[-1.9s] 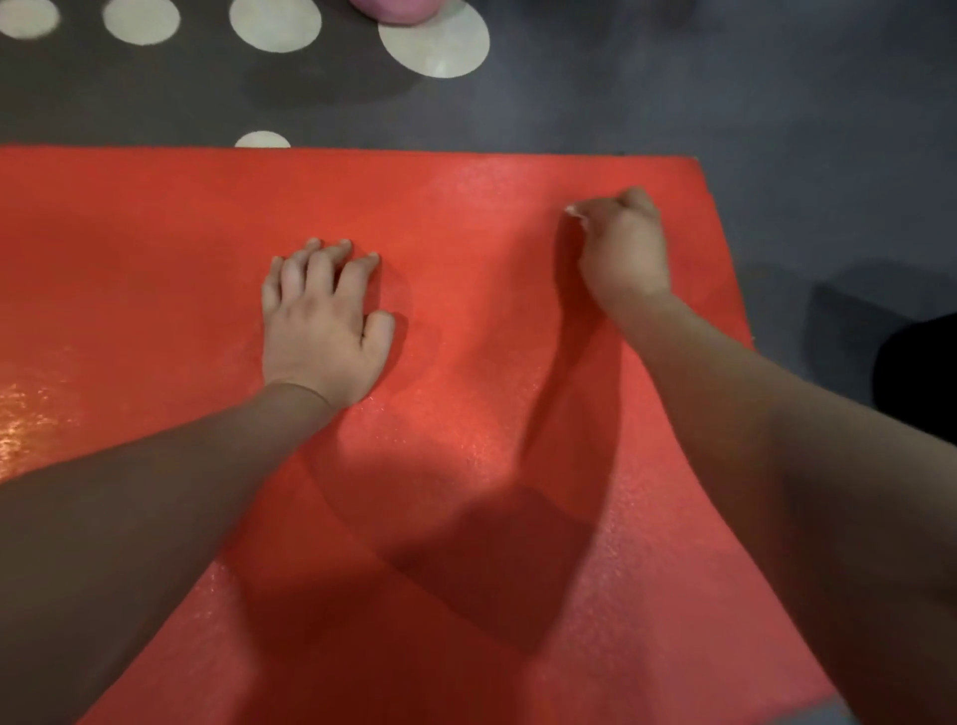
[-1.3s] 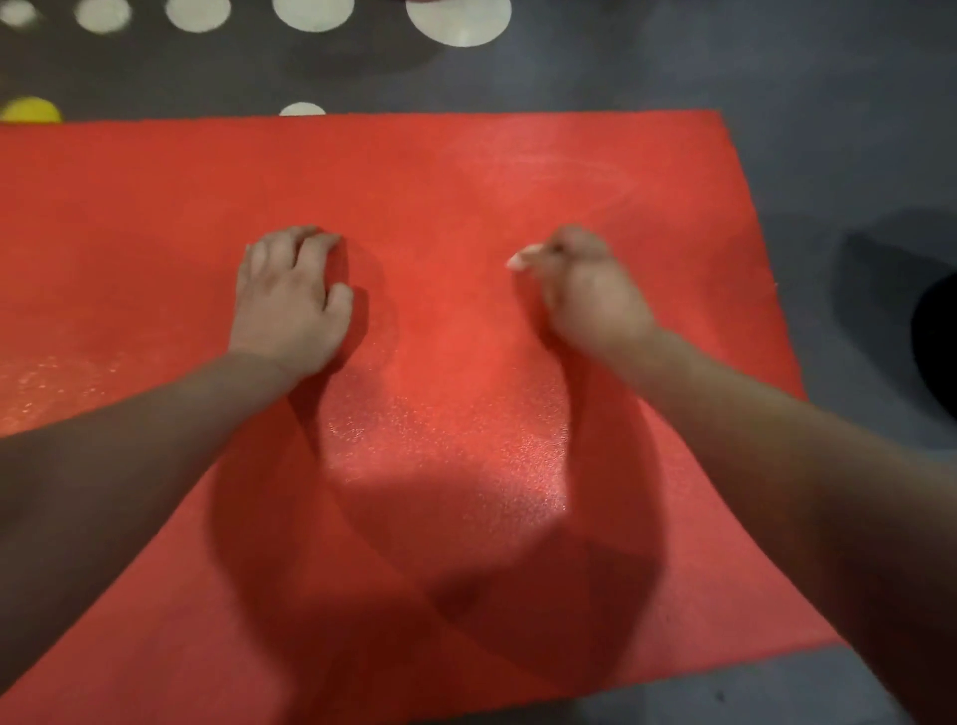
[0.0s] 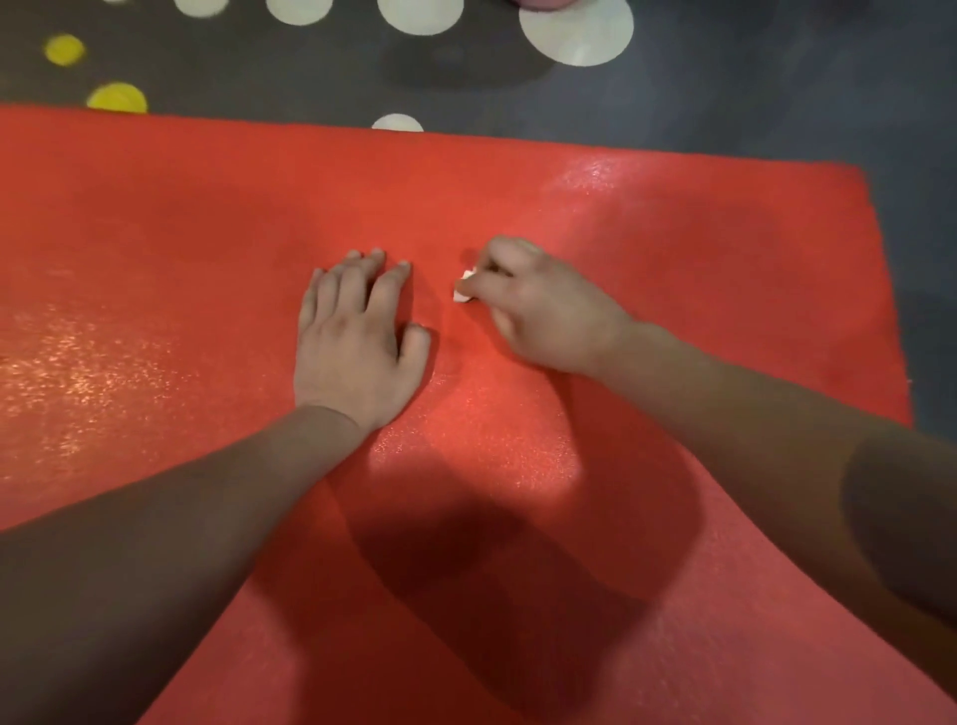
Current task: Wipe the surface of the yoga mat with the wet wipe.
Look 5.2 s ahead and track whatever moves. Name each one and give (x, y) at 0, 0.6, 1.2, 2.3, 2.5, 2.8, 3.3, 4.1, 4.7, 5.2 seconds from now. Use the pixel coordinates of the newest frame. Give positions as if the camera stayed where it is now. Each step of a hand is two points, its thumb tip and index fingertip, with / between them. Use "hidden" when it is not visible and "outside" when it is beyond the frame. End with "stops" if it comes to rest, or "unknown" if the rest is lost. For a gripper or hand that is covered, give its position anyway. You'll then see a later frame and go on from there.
crumpled white wet wipe: (464, 287) (548, 148) (477, 176) (560, 245) (523, 463) (569, 423) (560, 586) (661, 473) (621, 424) (510, 621)
left hand: (411, 323)/(394, 265) (409, 323)/(392, 265) (404, 322)/(392, 267) (404, 321)/(397, 270) (409, 326)/(398, 278) (439, 395)/(417, 324) (406, 586)/(410, 468) (420, 671)/(399, 550) (370, 697)/(398, 560) (362, 677)/(395, 556)
right hand: (492, 301)/(465, 299) (573, 162)/(551, 154) (510, 191)/(478, 186) (588, 260)/(559, 248) (553, 476)/(518, 462) (594, 442)/(556, 426) (589, 598)/(555, 584) (693, 492)/(651, 464) (648, 444)/(613, 421) (537, 634)/(522, 616)

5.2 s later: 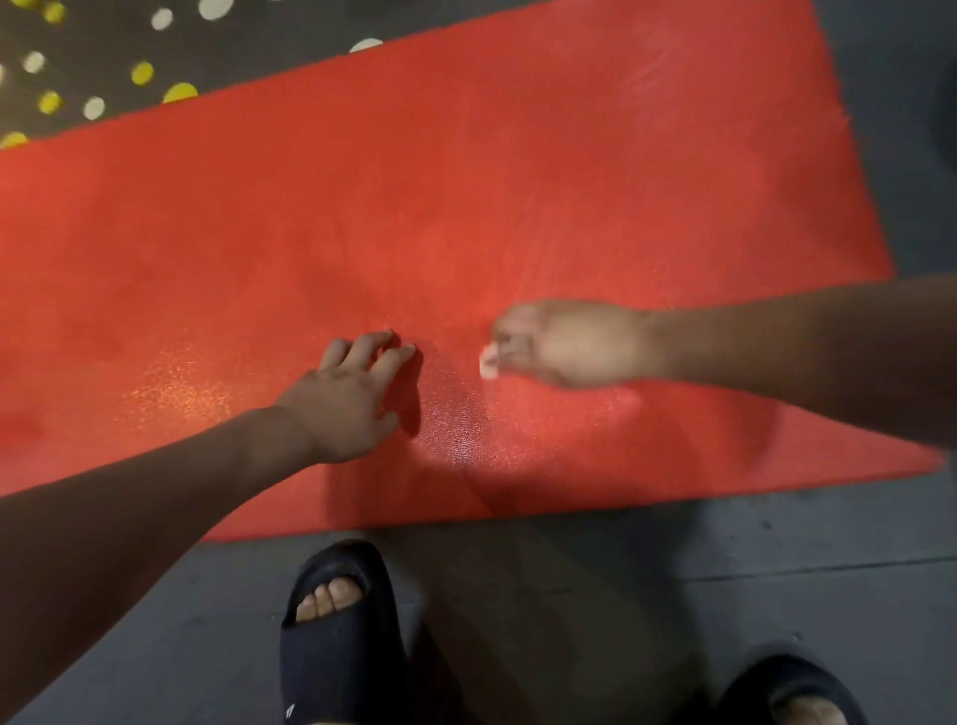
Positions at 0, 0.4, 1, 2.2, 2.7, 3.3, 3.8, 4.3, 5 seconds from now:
crumpled white wet wipe: (489, 360) (481, 478) (501, 475) (445, 351) (440, 291) (421, 343) (414, 310) (435, 202) (408, 216)
left hand: (395, 416)/(408, 342) (395, 416)/(410, 337) (393, 427)/(406, 337) (359, 438)/(365, 350) (356, 410)/(359, 361) (363, 356)/(349, 345) (363, 329)/(355, 305) (366, 328)/(363, 218) (364, 329)/(364, 220)
right hand: (509, 364)/(499, 359) (498, 478)/(485, 468) (506, 479)/(503, 466) (453, 365)/(453, 357) (439, 304)/(449, 300) (441, 348)/(431, 345) (439, 322)/(418, 316) (431, 214)/(444, 210) (425, 231)/(416, 224)

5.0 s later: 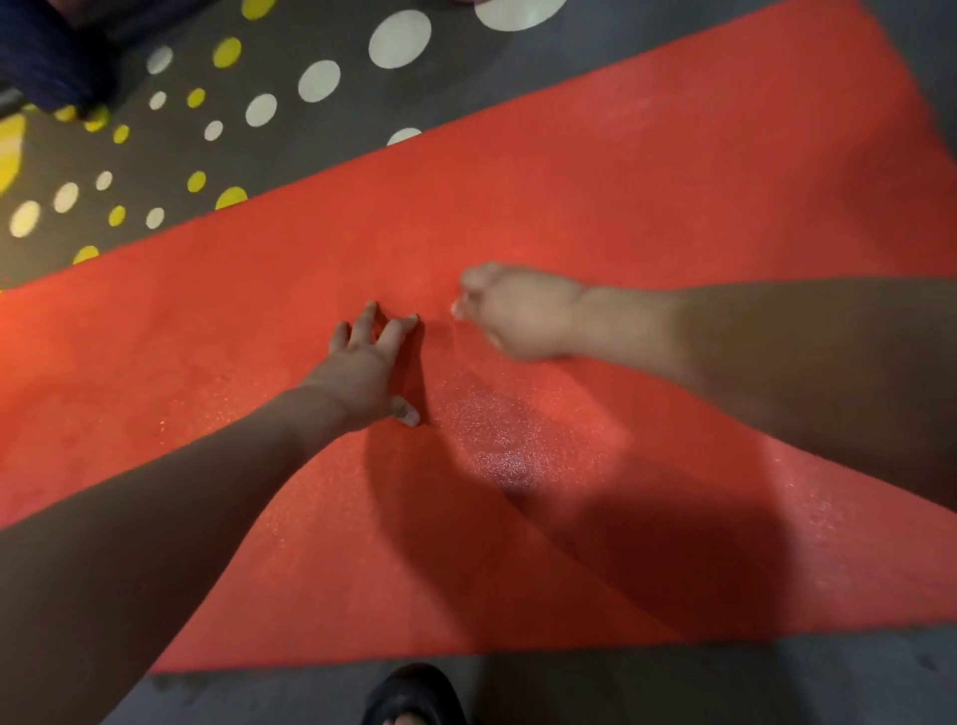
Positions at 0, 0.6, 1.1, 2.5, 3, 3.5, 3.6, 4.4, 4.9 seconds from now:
crumpled white wet wipe: (458, 309) (445, 356) (440, 306) (347, 191) (344, 192) (477, 183) (459, 157) (399, 161) (391, 232)
left hand: (418, 427)/(410, 311) (414, 388)/(410, 309) (404, 383)/(376, 253) (405, 376)/(367, 254) (403, 375)/(367, 257) (405, 373)/(363, 257) (407, 372)/(364, 256) (344, 390)/(314, 340) (337, 411)/(314, 364)
right hand: (477, 325)/(466, 315) (476, 369)/(460, 363) (467, 320)/(449, 316) (365, 202)/(350, 189) (359, 192)/(343, 184) (482, 181)/(491, 182) (464, 152)/(471, 149) (407, 170)/(400, 160) (406, 232)/(389, 228)

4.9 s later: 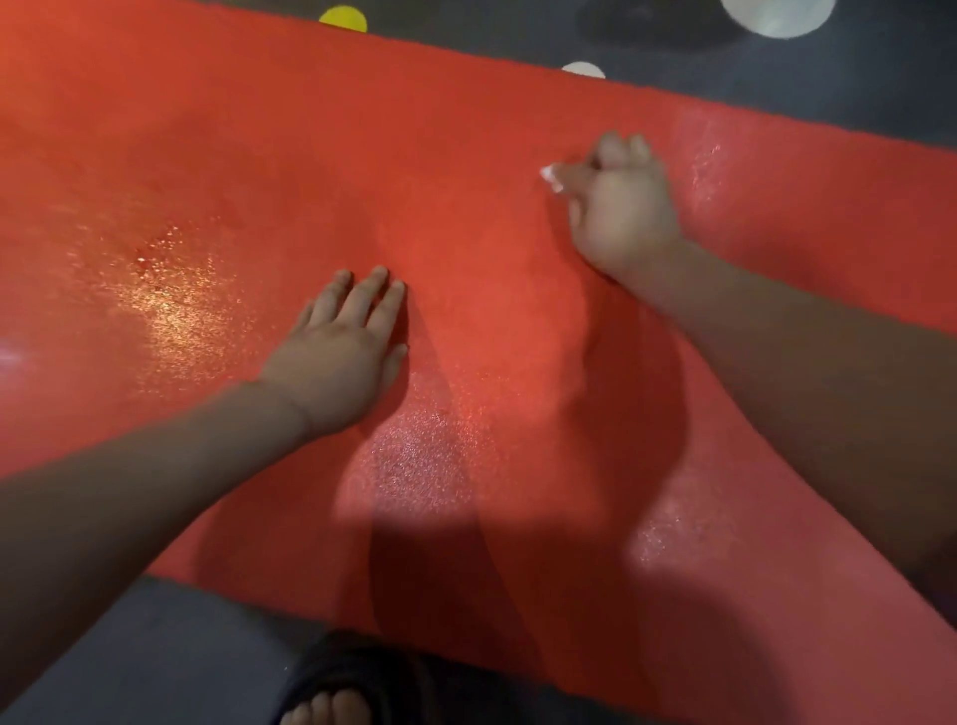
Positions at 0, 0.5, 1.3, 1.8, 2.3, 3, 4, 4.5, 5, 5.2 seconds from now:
crumpled white wet wipe: (552, 178) (507, 274) (559, 246) (591, 251) (574, 300) (546, 358) (530, 475) (554, 506) (564, 521) (578, 482)
left hand: (401, 345)/(392, 278) (399, 350)/(392, 283) (394, 357)/(390, 300) (437, 385)/(452, 348) (446, 378)/(453, 346) (440, 389)/(454, 342) (433, 410)/(451, 348) (436, 433)/(457, 364) (446, 457)/(470, 387) (440, 458)/(465, 390)
right hand: (572, 188)/(549, 172) (527, 281)/(506, 266) (584, 270)/(561, 242) (623, 264)/(610, 249) (570, 311)/(573, 301) (558, 369)/(546, 361) (521, 521)/(506, 470) (540, 568)/(549, 531) (560, 557)/(558, 537) (582, 513)/(578, 488)

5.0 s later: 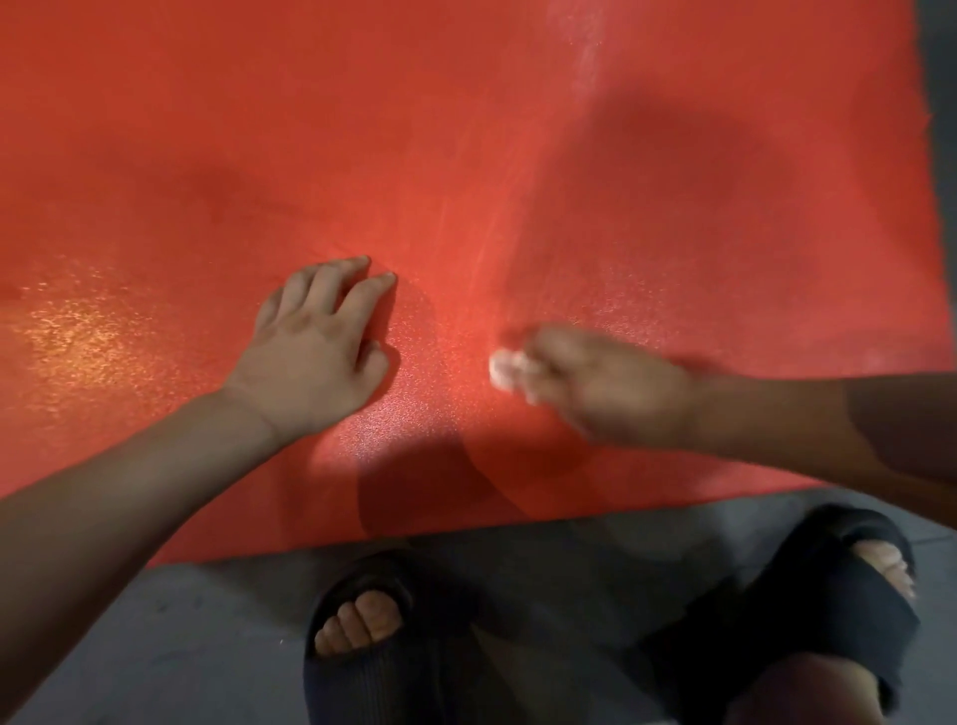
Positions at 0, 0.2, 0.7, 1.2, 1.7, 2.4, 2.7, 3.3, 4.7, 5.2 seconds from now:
crumpled white wet wipe: (508, 369) (510, 330) (427, 363) (394, 395) (363, 420) (310, 190) (372, 453) (480, 537) (458, 536) (384, 521)
left hand: (380, 351)/(383, 280) (374, 354)/(379, 285) (338, 364)/(323, 294) (307, 354)/(294, 295) (274, 353)/(258, 296) (256, 366)/(247, 308) (278, 381)/(260, 316) (340, 429)/(337, 364) (284, 424)/(265, 367) (263, 432)/(254, 376)
right hand: (512, 399)/(510, 387) (521, 354)/(513, 337) (426, 368)/(425, 343) (404, 432)/(400, 400) (372, 425)/(367, 412) (330, 200)/(312, 194) (391, 442)/(373, 438) (490, 524)/(473, 515) (466, 521)/(451, 515) (393, 496)/(384, 496)

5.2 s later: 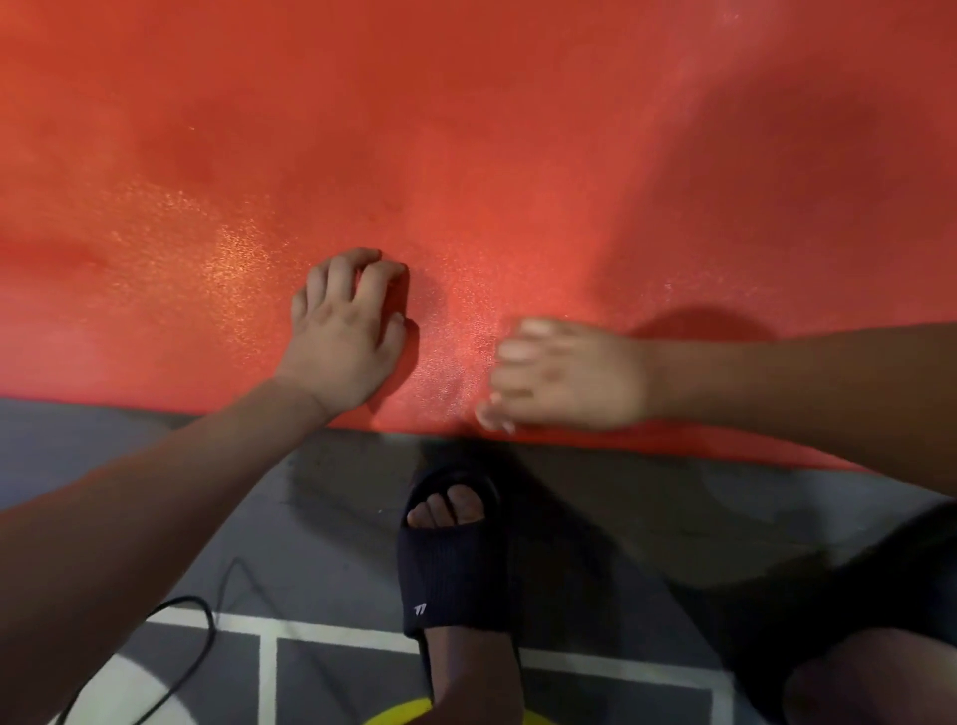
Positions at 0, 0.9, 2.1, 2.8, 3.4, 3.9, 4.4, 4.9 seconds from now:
crumpled white wet wipe: (492, 417) (442, 402) (410, 155) (484, 17) (507, 70) outside outside outside
left hand: (397, 320)/(394, 272) (349, 310)/(347, 267) (345, 279)/(334, 197) (381, 157)/(335, 169) (379, 146)/(365, 70) (375, 119)/(362, 76) (389, 46)/(372, 56) (385, 57)/(365, 32)
right hand: (505, 395)/(493, 397) (458, 388)/(443, 386) (432, 161)/(417, 156) (503, 38)/(485, 30) (531, 91)/(511, 77) (567, 6)/(552, 0) outside (477, 14)/(456, 6)

